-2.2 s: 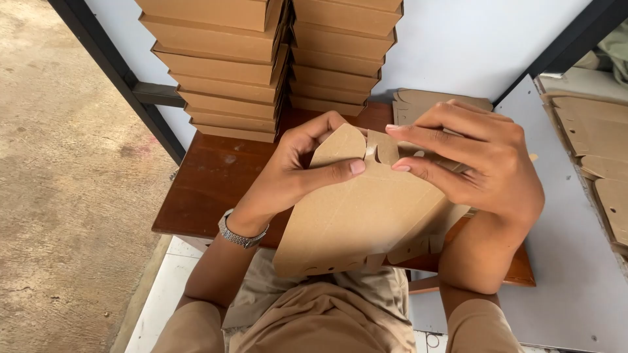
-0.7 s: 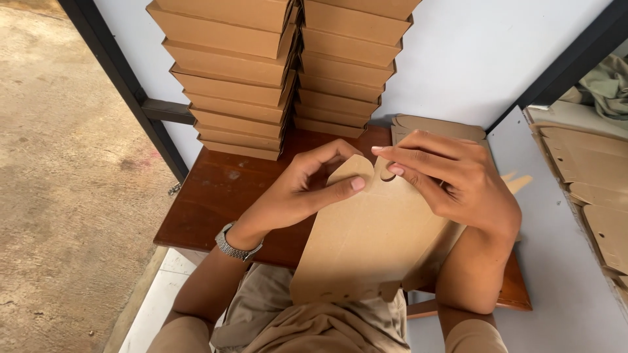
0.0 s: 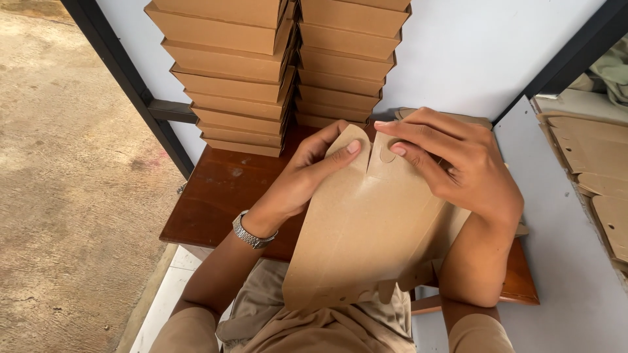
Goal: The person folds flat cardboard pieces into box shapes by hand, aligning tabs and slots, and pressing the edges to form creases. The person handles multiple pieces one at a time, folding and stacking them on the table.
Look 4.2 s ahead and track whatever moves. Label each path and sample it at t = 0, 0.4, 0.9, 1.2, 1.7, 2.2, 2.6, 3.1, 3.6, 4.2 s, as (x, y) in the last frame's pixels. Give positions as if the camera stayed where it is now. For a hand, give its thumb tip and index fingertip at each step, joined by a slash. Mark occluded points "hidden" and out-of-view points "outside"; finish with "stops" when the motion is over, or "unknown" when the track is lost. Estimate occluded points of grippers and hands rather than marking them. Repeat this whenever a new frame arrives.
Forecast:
brown die-cut cardboard box blank: (381, 221) (371, 219) (381, 199) (366, 212) (358, 202) (349, 177) (344, 172) (373, 184) (373, 200) (382, 222)
left hand: (358, 143)/(353, 155) (351, 141)/(346, 153) (352, 122)/(348, 129) (327, 142)/(325, 138) (329, 142)/(328, 134) (341, 141)/(339, 138) (337, 146)/(334, 143) (328, 158)/(329, 144) (337, 156)/(338, 149) (365, 157)/(365, 149)
right hand: (398, 141)/(382, 126) (381, 176)/(372, 124) (590, 104)/(572, 73) (399, 111)/(391, 108) (351, 159)/(349, 139) (353, 165)/(349, 150) (353, 162)/(347, 150) (347, 170)/(352, 146) (347, 173)/(354, 149) (364, 159)/(363, 143)

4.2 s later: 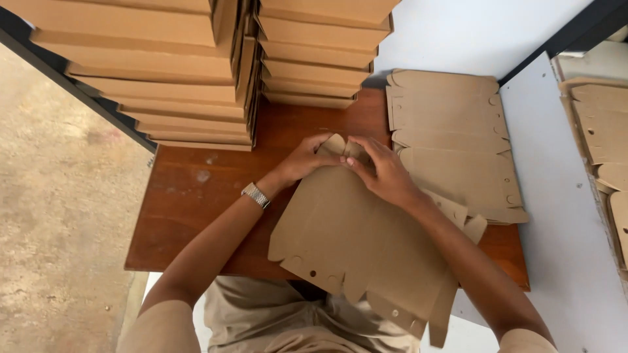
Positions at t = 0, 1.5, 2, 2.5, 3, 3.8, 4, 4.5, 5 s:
brown die-cut cardboard box blank: (373, 235) (367, 226) (378, 224) (381, 221) (381, 222) (380, 221) (378, 219) (371, 216) (367, 209)
left hand: (351, 160)/(351, 146) (342, 140)/(342, 146) (338, 140)/(339, 147) (339, 143)/(345, 148) (338, 149)/(350, 148) (342, 144)/(344, 147) (348, 159)/(350, 146) (334, 161)/(342, 147) (333, 155)/(344, 142)
right hand: (350, 160)/(348, 139) (352, 152)/(356, 137) (346, 149)/(347, 141) (349, 153)/(354, 158) (351, 154)/(352, 156) (369, 172)/(365, 135) (370, 171)/(363, 149) (394, 162)/(388, 138) (372, 173)/(372, 142)

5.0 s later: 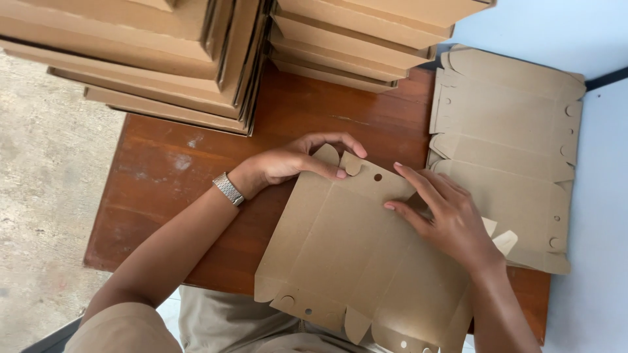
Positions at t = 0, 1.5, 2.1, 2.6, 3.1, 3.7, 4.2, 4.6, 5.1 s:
brown die-cut cardboard box blank: (375, 257) (361, 257) (363, 253) (369, 259) (350, 252) (341, 254) (344, 261) (353, 265) (353, 267)
left hand: (344, 178)/(361, 160) (345, 172)/(350, 157) (339, 176)/(339, 163) (339, 169)/(337, 159) (341, 166)/(347, 156) (340, 188)/(363, 174) (336, 191)/(359, 177) (337, 188)/(359, 180) (341, 202)/(351, 199)
right hand: (390, 204)/(398, 167) (388, 180)/(380, 181) (374, 184)/(371, 180) (385, 181)/(379, 172) (376, 188)/(370, 174) (362, 199)/(361, 182) (360, 258)/(357, 184) (416, 233)/(381, 187) (385, 200)/(379, 185)

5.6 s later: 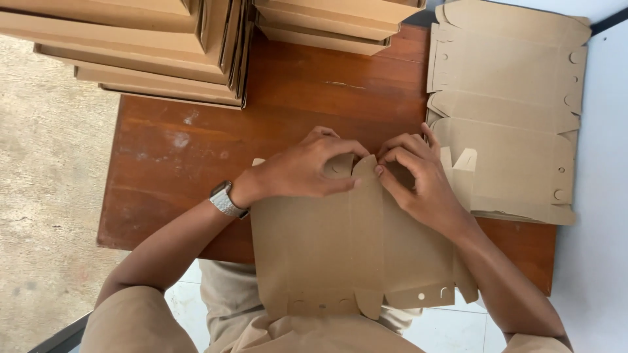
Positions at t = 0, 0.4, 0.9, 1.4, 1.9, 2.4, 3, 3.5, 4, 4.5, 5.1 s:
brown die-cut cardboard box blank: (361, 237) (364, 250) (369, 250) (350, 227) (340, 230) (334, 235) (326, 230) (320, 229) (317, 237) (322, 234) (328, 233)
left hand: (355, 182)/(367, 166) (361, 173)/(370, 172) (365, 176)/(367, 173) (339, 163)/(338, 162) (353, 157)/(361, 137) (358, 157)/(373, 147) (352, 144)/(379, 135) (350, 149)/(364, 149) (398, 141)/(407, 130) (402, 141)/(400, 139) (401, 126)/(398, 119)
right hand: (376, 168)/(380, 170) (374, 170)/(374, 178) (377, 168)/(376, 181) (431, 126)/(422, 104) (402, 152)/(408, 142) (399, 143)/(389, 134) (423, 126)/(394, 134) (411, 126)/(403, 136) (416, 135)/(412, 147) (409, 134)/(402, 150) (422, 130)/(403, 124)

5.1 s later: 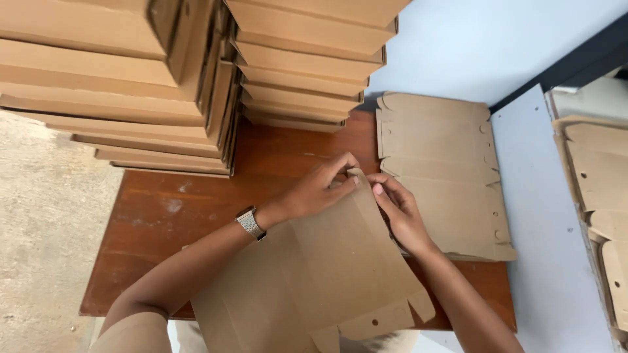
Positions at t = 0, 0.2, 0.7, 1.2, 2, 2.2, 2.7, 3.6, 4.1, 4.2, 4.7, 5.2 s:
brown die-cut cardboard box blank: (309, 275) (305, 261) (337, 264) (327, 294) (328, 272) (329, 267) (331, 265) (330, 270) (329, 268) (329, 268) (333, 265) (331, 270)
left hand: (360, 179)/(358, 174) (336, 155)/(349, 148) (292, 155)/(300, 150) (332, 181)/(339, 175) (345, 174)/(348, 180) (342, 175)/(346, 184) (340, 173)/(346, 183) (341, 176)/(352, 184) (343, 177)/(348, 186) (344, 179)/(347, 187) (337, 172)/(337, 172) (338, 191)/(343, 177)
right hand: (377, 182)/(363, 179) (400, 192)/(371, 168) (398, 170)/(399, 153) (343, 193)/(343, 194) (352, 188)/(351, 198) (352, 188)/(352, 198) (357, 188)/(357, 200) (355, 187)/(356, 199) (350, 187)/(355, 195) (350, 187)/(354, 196) (355, 190)/(353, 200) (366, 211)/(359, 201)

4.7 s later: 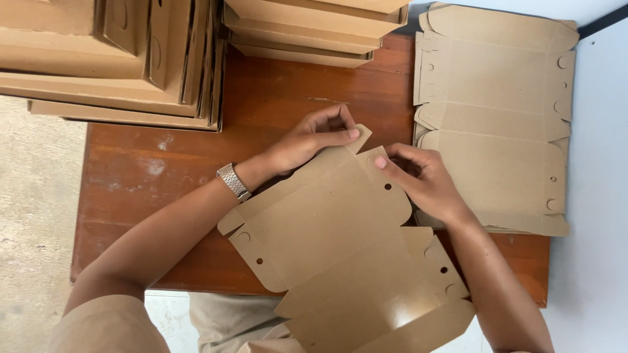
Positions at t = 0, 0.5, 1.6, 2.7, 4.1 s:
brown die-cut cardboard box blank: (345, 250) (342, 258) (368, 239) (366, 235) (336, 255)
left hand: (355, 135)/(355, 132) (356, 164)/(363, 142) (309, 149)/(325, 130) (317, 149)/(323, 133) (348, 186)/(344, 184)
right hand: (378, 159)/(374, 170) (391, 187)/(382, 173) (385, 172)/(388, 161) (417, 148)/(403, 152) (358, 184)/(360, 188)

